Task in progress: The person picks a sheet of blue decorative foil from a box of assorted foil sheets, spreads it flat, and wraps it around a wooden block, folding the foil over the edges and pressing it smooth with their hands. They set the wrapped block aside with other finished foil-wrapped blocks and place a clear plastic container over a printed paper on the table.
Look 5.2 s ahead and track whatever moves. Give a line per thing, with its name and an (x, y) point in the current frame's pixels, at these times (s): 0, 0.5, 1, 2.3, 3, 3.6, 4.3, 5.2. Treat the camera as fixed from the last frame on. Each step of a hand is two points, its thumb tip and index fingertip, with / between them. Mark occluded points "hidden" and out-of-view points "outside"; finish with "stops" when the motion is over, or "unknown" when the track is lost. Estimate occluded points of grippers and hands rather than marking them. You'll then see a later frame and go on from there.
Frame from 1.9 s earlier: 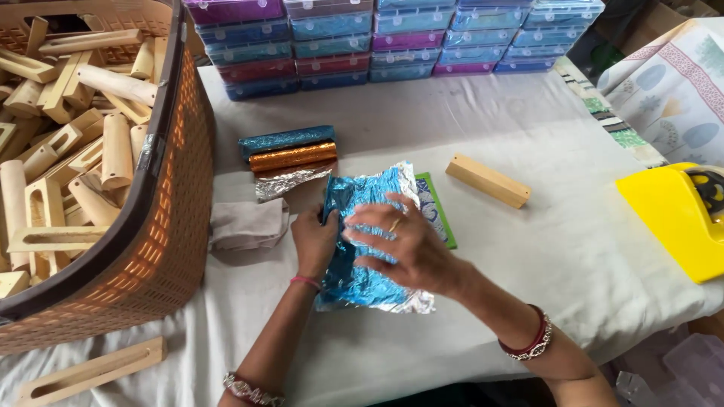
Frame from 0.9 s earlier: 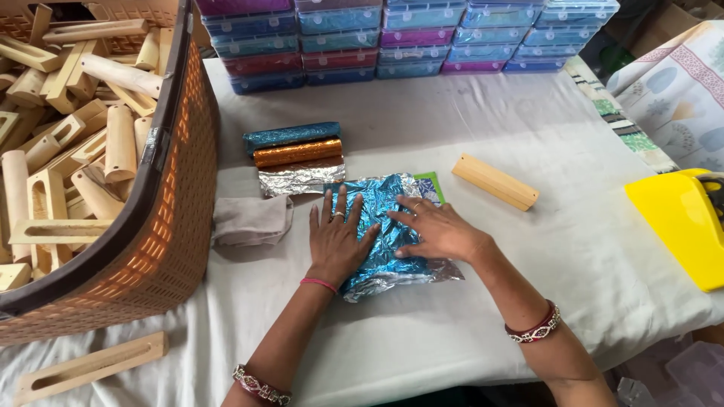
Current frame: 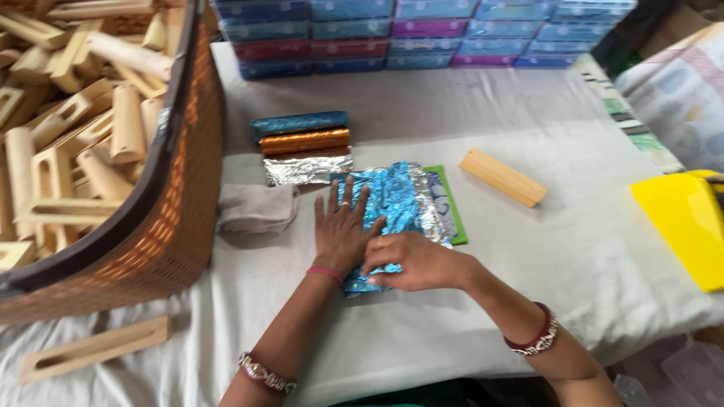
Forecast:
blue foil sheet with silver backing: (387, 224) (388, 234) (378, 233) (389, 233) (390, 234) (392, 232) (393, 233) (392, 239)
wooden block: (502, 176) (502, 176) (502, 176) (502, 176) (502, 176) (500, 176) (495, 171) (369, 192)
left hand: (385, 220)/(366, 186) (381, 222)/(365, 187) (349, 210)/(323, 180) (391, 228)/(366, 186) (392, 254)/(378, 203) (398, 266)/(381, 210) stops
right hand: (375, 289)/(369, 281) (379, 223)/(380, 187) (378, 223)/(383, 186) (384, 224)/(380, 193) (389, 261)/(381, 199) (492, 183)/(504, 155) (497, 185)/(503, 161) (383, 206)/(373, 177)

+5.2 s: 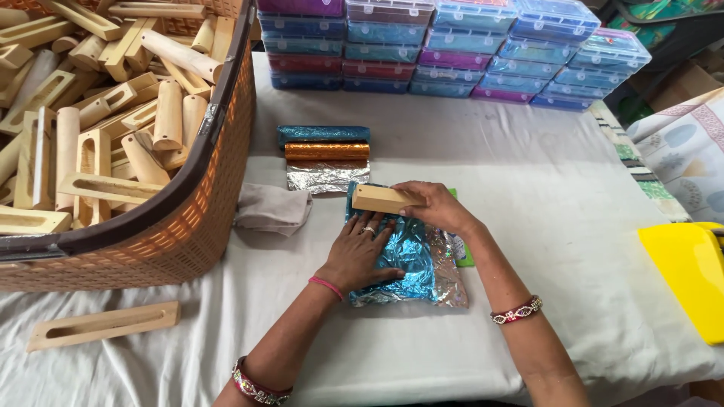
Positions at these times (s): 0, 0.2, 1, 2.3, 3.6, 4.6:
left hand: (405, 277)/(391, 221) (406, 276)/(390, 224) (401, 278)/(396, 240) (366, 209)/(344, 182) (360, 226)/(360, 225) (363, 236)/(370, 231)
right hand: (398, 216)/(391, 188) (399, 213)/(393, 185) (398, 222)/(388, 196) (427, 213)/(426, 176) (428, 230)/(433, 220) (396, 229)/(397, 199)

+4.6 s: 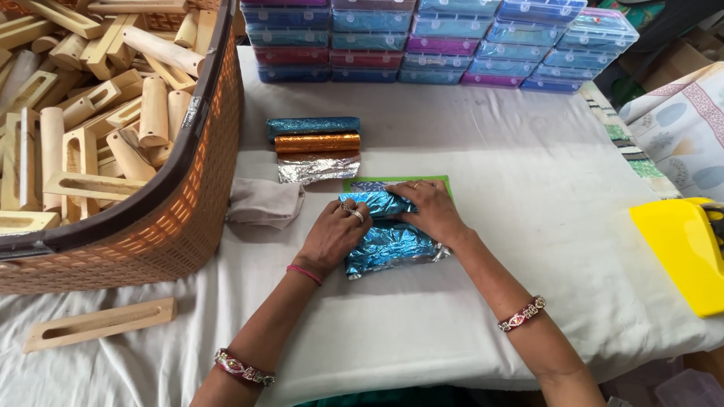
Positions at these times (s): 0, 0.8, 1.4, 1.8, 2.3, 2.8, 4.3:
left hand: (357, 225)/(363, 220) (363, 210)/(342, 224) (376, 214)/(364, 192) (376, 213)/(364, 189) (362, 219)/(357, 191) (375, 213)/(366, 178) (377, 223)/(372, 186)
right hand: (389, 217)/(389, 188) (391, 210)/(389, 192) (409, 215)/(404, 187) (422, 209)/(420, 180) (415, 221)/(414, 193) (417, 217)/(417, 194) (409, 222)/(406, 194)

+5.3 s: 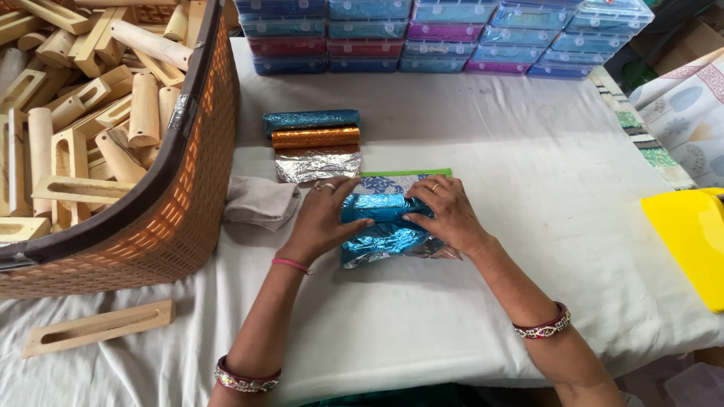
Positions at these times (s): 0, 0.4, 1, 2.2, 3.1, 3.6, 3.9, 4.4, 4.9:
blue foil sheet with silver backing: (389, 226) (390, 225) (390, 226) (389, 214) (388, 220) (385, 219) (382, 221) (402, 219) (378, 218)
left hand: (370, 230)/(357, 179) (364, 221)/(362, 197) (365, 242)/(355, 196) (367, 223)/(364, 201) (366, 232)/(364, 204) (351, 235)/(348, 211) (352, 237)/(345, 218) (366, 201)/(360, 173) (353, 199)/(349, 179)
right hand: (405, 222)/(407, 199) (404, 219)/(405, 193) (404, 223)/(400, 197) (401, 225)/(406, 196) (404, 234)/(404, 208) (410, 238)/(407, 205) (402, 245)/(403, 192) (365, 263)/(362, 211) (392, 258)/(395, 205)

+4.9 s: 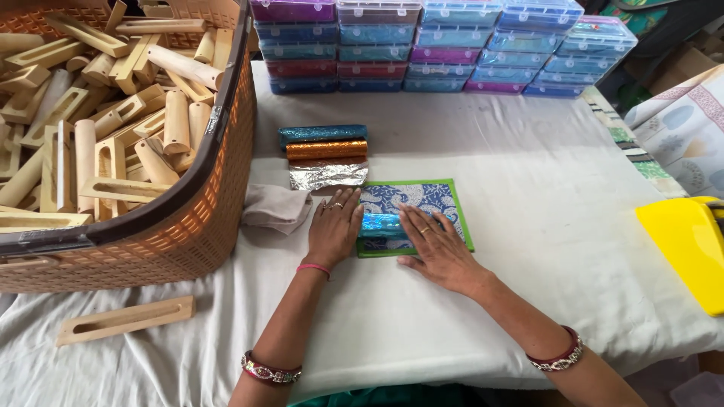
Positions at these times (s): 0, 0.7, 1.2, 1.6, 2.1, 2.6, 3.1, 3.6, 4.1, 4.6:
blue foil sheet with silver backing: (385, 225) (391, 225) (395, 218) (391, 218) (407, 186) (424, 129) (430, 127) stops
orange foil roll with silver backing: (327, 155) (327, 155) (327, 155) (327, 155) (327, 155) (327, 155) (327, 155) (316, 163) (311, 171) (306, 149)
left hand: (361, 207)/(358, 189) (374, 211)/(367, 191) (371, 221)/(375, 203) (363, 224)/(373, 201) (362, 228)/(348, 182) (362, 225)/(355, 203) stops
right hand: (398, 263)/(401, 213) (418, 238)/(412, 217) (418, 218)/(409, 203) (411, 230)/(409, 205) (435, 194)/(430, 172) (446, 135)/(440, 116) (387, 137)/(383, 125) (334, 154)/(331, 145) (332, 175)/(325, 159) (334, 157)/(324, 142)

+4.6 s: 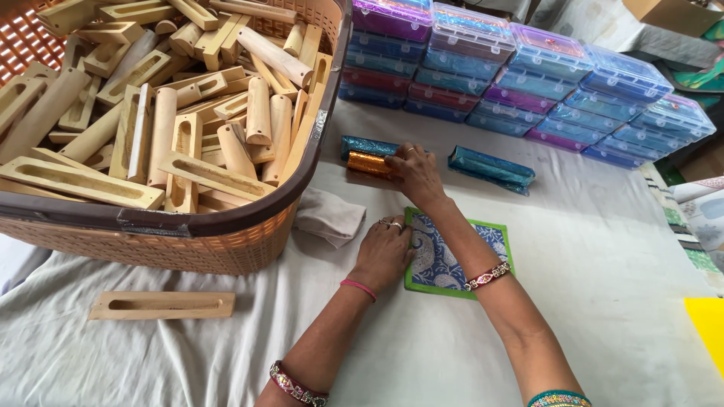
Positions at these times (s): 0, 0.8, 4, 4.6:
orange foil roll with silver backing: (374, 165) (395, 167) (596, 228) hidden
left hand: (413, 253)/(408, 229) (416, 251)/(413, 226) (571, 406)/(574, 333) (456, 282)/(459, 256)
right hand: (391, 176)/(385, 159) (425, 178)/(425, 163) (471, 249)/(473, 233) outside

